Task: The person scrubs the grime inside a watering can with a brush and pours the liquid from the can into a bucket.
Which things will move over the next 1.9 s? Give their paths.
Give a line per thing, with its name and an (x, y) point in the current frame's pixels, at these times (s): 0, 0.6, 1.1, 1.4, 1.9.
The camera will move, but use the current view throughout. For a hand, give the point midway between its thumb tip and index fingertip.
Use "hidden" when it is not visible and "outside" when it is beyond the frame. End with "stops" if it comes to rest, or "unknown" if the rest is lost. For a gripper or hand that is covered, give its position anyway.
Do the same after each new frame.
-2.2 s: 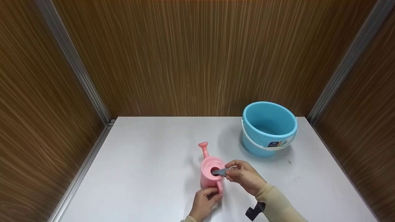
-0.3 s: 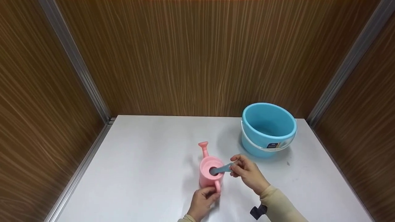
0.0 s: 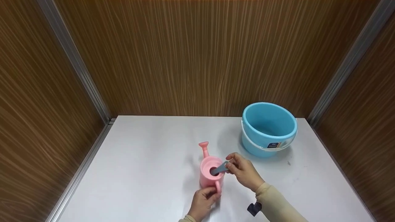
right hand: (229, 161) (222, 161) (220, 162) (220, 159) (225, 155)

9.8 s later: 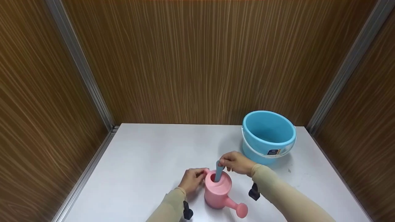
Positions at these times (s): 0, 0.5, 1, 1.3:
right hand: (222, 163) (220, 169) (219, 171) (218, 173)

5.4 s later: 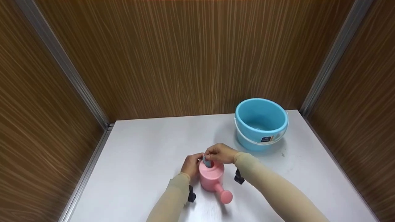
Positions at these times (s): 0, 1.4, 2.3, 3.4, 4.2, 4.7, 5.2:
pink watering can: (211, 175) (211, 175) (215, 174) (219, 170) stops
gray-blue brush: (207, 162) (211, 161) (214, 161) (221, 162) (227, 160) (225, 164) (225, 164)
left hand: (210, 157) (204, 161) (203, 168) (220, 185) (228, 185) (233, 183) (236, 185)
right hand: (209, 157) (216, 158) (219, 157) (226, 155) (234, 153) (229, 158) (231, 157)

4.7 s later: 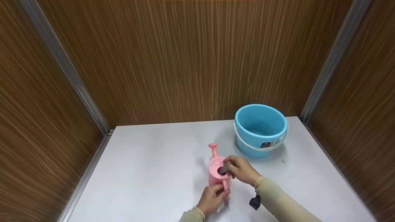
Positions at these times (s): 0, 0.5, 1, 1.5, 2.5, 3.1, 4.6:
right hand: (229, 163) (230, 162) (233, 165) (230, 166) (230, 166) (228, 171) (226, 171)

